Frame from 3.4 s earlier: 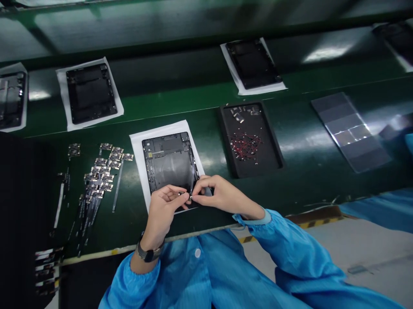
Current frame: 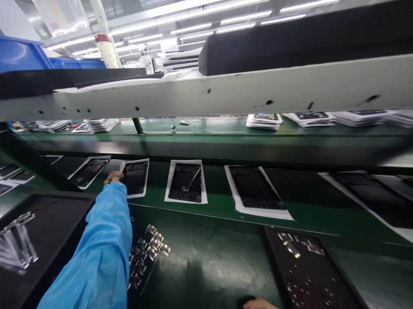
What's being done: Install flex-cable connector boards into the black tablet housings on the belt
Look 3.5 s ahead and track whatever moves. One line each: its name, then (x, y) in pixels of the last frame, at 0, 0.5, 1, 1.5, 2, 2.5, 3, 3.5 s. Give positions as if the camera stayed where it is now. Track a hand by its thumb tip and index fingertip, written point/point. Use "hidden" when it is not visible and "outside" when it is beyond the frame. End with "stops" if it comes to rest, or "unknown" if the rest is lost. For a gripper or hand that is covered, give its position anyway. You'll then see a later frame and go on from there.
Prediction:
black tablet housing on white sheet: hidden (175, 175) (226, 308) (205, 281) stops
connector board with flex cable: hidden hidden hidden hidden (115, 217) (123, 230) outside outside

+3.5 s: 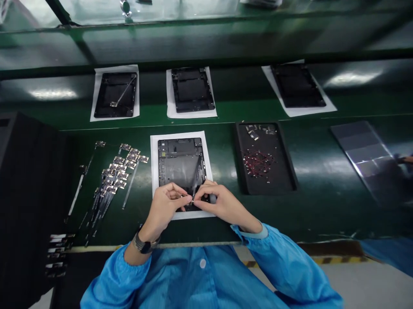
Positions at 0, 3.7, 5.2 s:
black tablet housing on white sheet: (182, 170) (157, 99) (133, 95)
black tablet housing on white sheet: (193, 89) hidden (194, 163)
connector board with flex cable: (192, 200) (132, 107) (132, 107)
left hand: (196, 198)/(186, 195) (131, 68)/(128, 66) (86, 143)/(76, 129)

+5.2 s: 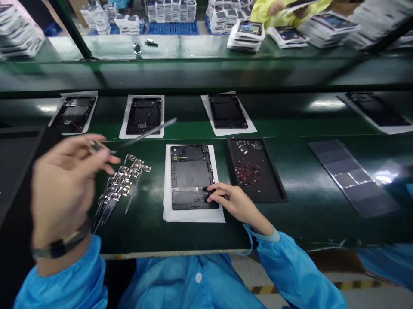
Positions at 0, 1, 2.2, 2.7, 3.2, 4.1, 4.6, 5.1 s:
black tablet housing on white sheet: (192, 177) (192, 177) (192, 177) (192, 177) (192, 177) (190, 169) (170, 117) (158, 111)
black tablet housing on white sheet: (227, 111) (227, 111) (227, 111) (227, 111) (227, 111) (187, 107) (213, 157) (196, 186)
connector board with flex cable: (97, 148) (207, 196) (208, 197) (211, 198) (159, 120) stops
left hand: (110, 150)/(102, 139) (209, 198)/(200, 194) (210, 199)/(200, 197) (211, 202)/(201, 198) (184, 178)/(185, 178) (173, 140)/(171, 140) (166, 92)/(163, 91) (144, 92)/(144, 95)
right hand: (210, 194)/(208, 194) (205, 200)/(206, 203) (205, 201)/(205, 204) (206, 202)/(208, 206) (219, 150)/(216, 150) (201, 105)/(201, 109) (234, 168)/(225, 171) (218, 194)/(216, 199)

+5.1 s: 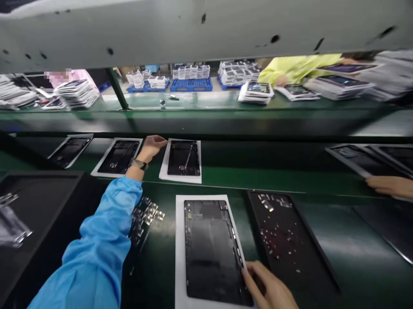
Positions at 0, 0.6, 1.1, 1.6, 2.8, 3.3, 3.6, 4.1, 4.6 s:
black tablet housing on white sheet: (213, 249) (208, 242) stops
connector board with flex cable: (103, 218) (101, 220) (101, 219) (133, 227) (202, 253) (222, 284) (225, 288) (224, 289) (226, 295)
left hand: (166, 140)/(165, 142) (99, 226)/(98, 218) (103, 219)/(100, 221) (125, 235)/(127, 216) (209, 263)/(206, 249) (223, 283)/(215, 277) (229, 289)/(218, 280) (228, 288)/(216, 282) (231, 293)/(217, 286)
right hand: (240, 267)/(238, 272) (229, 274)/(228, 266) (242, 282)/(239, 284) (229, 275)/(230, 284) (230, 280)/(225, 283) (225, 289)/(224, 296) (225, 290)/(225, 296) (224, 288)/(224, 295) (224, 292)/(225, 297)

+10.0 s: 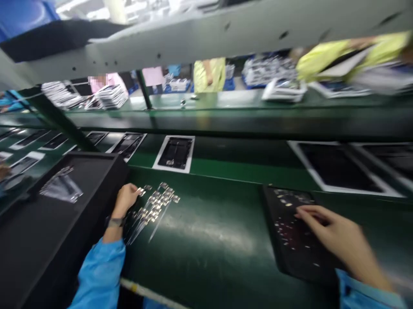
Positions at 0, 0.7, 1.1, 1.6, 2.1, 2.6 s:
connector board with flex cable: (140, 191) (205, 214) (225, 228) stops
left hand: (140, 190)/(138, 192) (204, 215)/(201, 208) (226, 229)/(223, 222) (225, 228)/(224, 223) (223, 228)/(222, 224) (222, 229)/(222, 226)
right hand: (298, 209)/(300, 212) (240, 228)/(241, 234) (229, 233)/(230, 238) stops

